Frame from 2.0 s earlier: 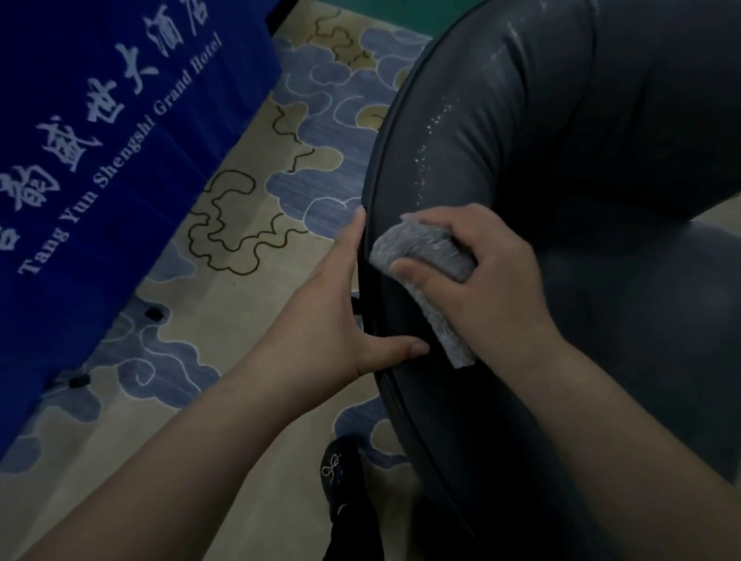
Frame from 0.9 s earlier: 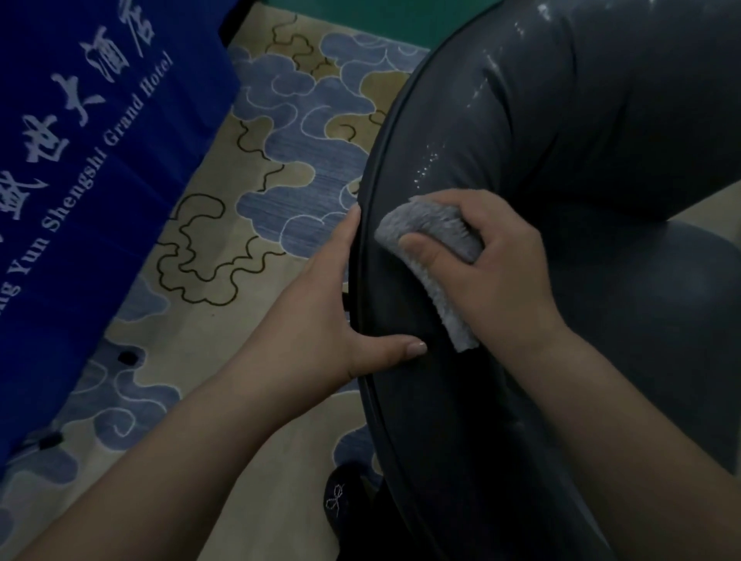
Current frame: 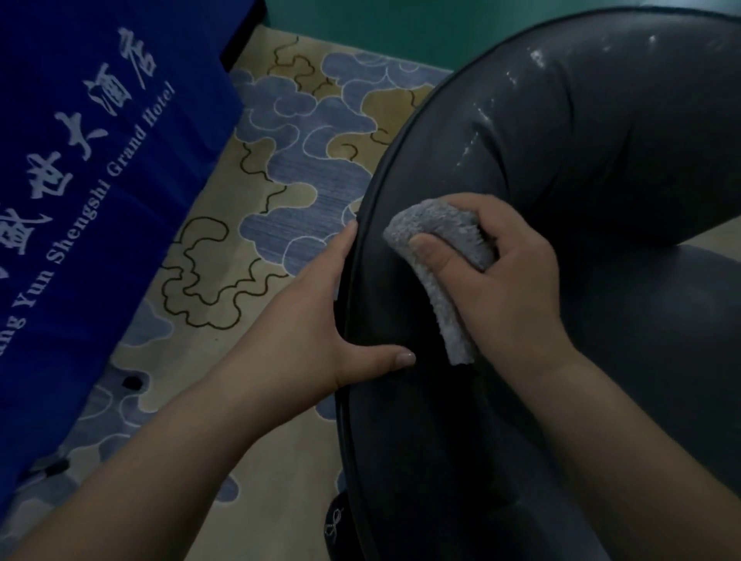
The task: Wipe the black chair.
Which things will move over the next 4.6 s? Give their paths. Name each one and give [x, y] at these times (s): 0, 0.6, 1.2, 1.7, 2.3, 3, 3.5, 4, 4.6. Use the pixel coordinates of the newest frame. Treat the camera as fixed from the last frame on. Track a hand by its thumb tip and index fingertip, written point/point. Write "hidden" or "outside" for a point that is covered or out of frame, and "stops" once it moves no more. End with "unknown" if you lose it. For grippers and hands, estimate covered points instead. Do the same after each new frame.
gray cleaning cloth: [440, 235] [475, 189] [487, 156] [515, 126] [525, 107] [555, 106] [560, 62] [529, 50] [585, 23]
left hand: [419, 366]/[380, 206] [416, 267]/[398, 137] [424, 222]/[424, 100] [448, 182]/[454, 64] [458, 134]/[495, 38] [461, 119]/[515, 24] [477, 108]/[515, 34] [476, 98]/[519, 33] [486, 90]/[534, 22]
right hand: [413, 233]/[429, 205] [456, 184]/[477, 159] [469, 150]/[490, 134] [493, 117]/[511, 109] [511, 103]/[528, 88] [541, 97]/[565, 85] [541, 53]/[565, 44] [513, 30]/[536, 29] [569, 8]/[595, 4]

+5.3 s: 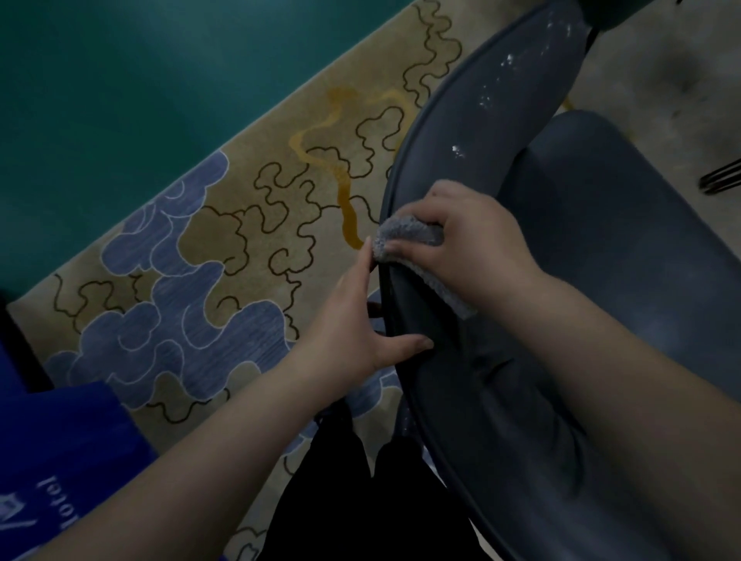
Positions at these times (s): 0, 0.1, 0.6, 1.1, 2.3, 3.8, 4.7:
gray cleaning cloth: [412, 237] [411, 245] [442, 257] [451, 191] [483, 140] [542, 43] [583, 11]
left hand: [436, 341]/[379, 233] [435, 342]/[373, 231] [434, 319]/[375, 207] [434, 263]/[403, 150] [440, 168]/[448, 70] [484, 82]/[529, 0] [518, 58]/outside
right hand: [383, 240]/[383, 219] [381, 253]/[381, 231] [418, 255]/[422, 228] [430, 187]/[439, 166] [462, 129]/[480, 113] [528, 37]/[548, 29] [573, 0]/outside

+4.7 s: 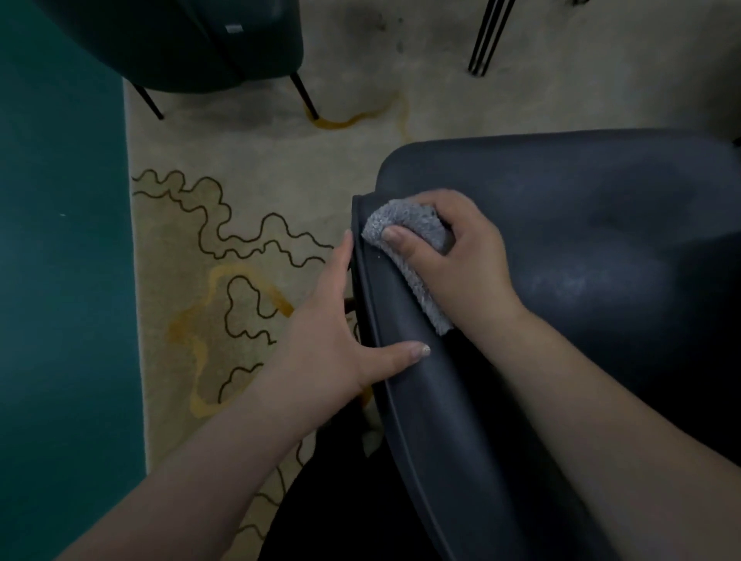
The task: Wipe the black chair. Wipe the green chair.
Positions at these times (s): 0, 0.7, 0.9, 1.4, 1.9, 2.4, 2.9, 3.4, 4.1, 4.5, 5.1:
gray cleaning cloth: [408, 227] [411, 254] [393, 174] [408, 176] [459, 265] [443, 119] outside outside outside outside outside
left hand: [429, 354]/[356, 224] [427, 318]/[387, 207] [430, 318]/[378, 194] [421, 323]/[362, 192] [428, 320]/[374, 193] [270, 213]/[231, 117] outside outside outside outside outside
right hand: [387, 229]/[397, 210] [381, 255]/[386, 230] [373, 170]/[390, 183] [386, 172]/[393, 166] [444, 255]/[451, 265] [422, 80]/[438, 84] outside outside outside outside outside

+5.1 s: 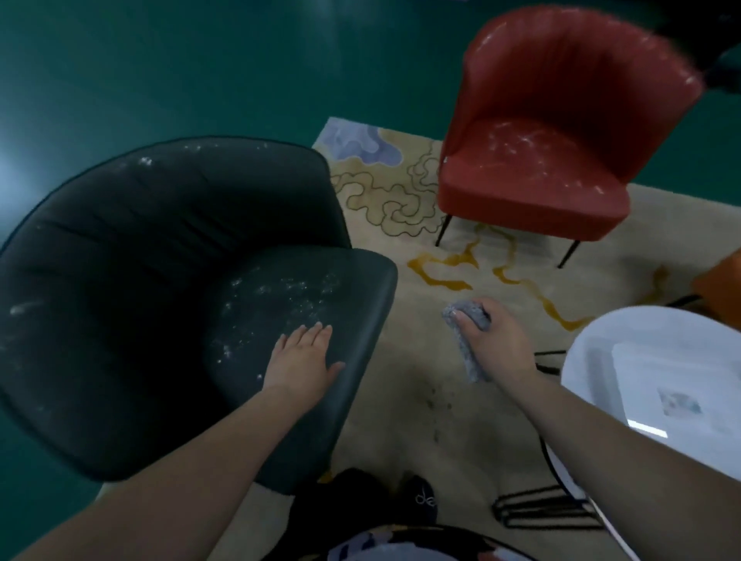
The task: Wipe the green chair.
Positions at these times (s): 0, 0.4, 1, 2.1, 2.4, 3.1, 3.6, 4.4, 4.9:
gray cleaning cloth: [465, 327] [376, 262] [292, 228] [250, 277] [233, 277] [232, 294] [219, 305] [226, 332] [215, 335]
left hand: [341, 355]/[326, 318] [276, 336]/[249, 312] [219, 304]/[194, 288] [213, 311]/[203, 300] [210, 313]/[200, 301] [204, 325]/[193, 313] [195, 335]/[190, 325] [208, 357]/[190, 346] [208, 366]/[187, 358]
right hand: [455, 309]/[461, 304] [364, 253]/[369, 251] [280, 221]/[282, 218] [246, 279]/[239, 273] [230, 276]/[226, 272] [230, 294]/[217, 291] [219, 303]/[204, 303] [228, 332]/[211, 336] [210, 341]/[205, 338]

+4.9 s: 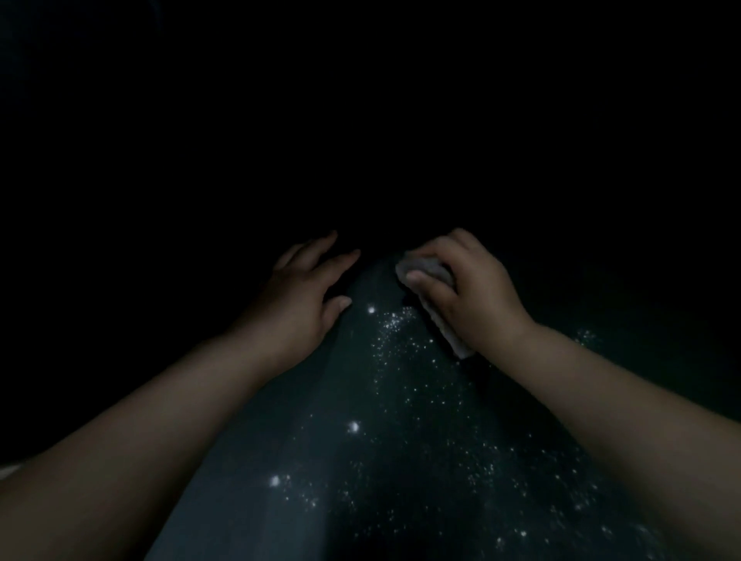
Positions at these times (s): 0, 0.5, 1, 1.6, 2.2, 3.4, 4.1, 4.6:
gray cleaning cloth: [425, 279] [408, 265] [380, 268] [370, 323] [456, 383] [586, 393] [668, 397] [682, 442]
left hand: [350, 293]/[358, 238] [339, 307]/[344, 250] [334, 343]/[332, 263] [331, 361]/[336, 265] [394, 355]/[405, 269] [510, 373]/[533, 283] [557, 386]/[584, 314] [555, 390]/[586, 326]
right hand: [408, 274]/[412, 257] [398, 260]/[402, 250] [376, 266]/[374, 245] [362, 327]/[354, 303] [455, 382]/[443, 354] [577, 388]/[570, 358] [657, 385]/[661, 361] [681, 425]/[689, 402]

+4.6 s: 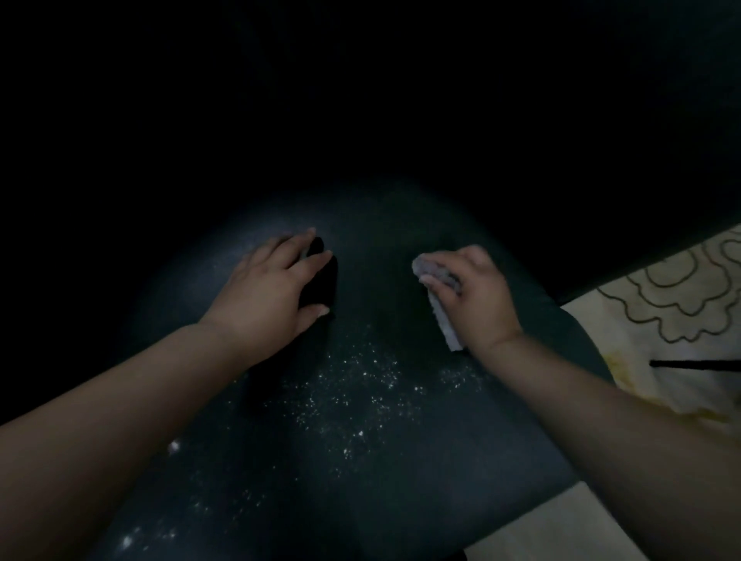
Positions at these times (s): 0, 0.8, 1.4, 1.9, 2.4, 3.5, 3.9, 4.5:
gray cleaning cloth: [438, 287] [502, 334] [449, 376] [376, 384] [393, 357] [336, 415] [333, 421] [237, 424]
left hand: [328, 306]/[327, 245] [364, 305]/[369, 249] [336, 306]/[341, 252] [269, 332]/[277, 275] [249, 351]/[254, 294] [161, 390]/[161, 334] [137, 406]/[133, 349] [117, 426]/[112, 366]
right hand: [429, 276]/[427, 256] [496, 317]/[496, 298] [442, 363]/[445, 342] [381, 371]/[382, 338] [393, 338]/[399, 311] [332, 404]/[337, 375] [326, 403]/[336, 375] [237, 422]/[222, 389]

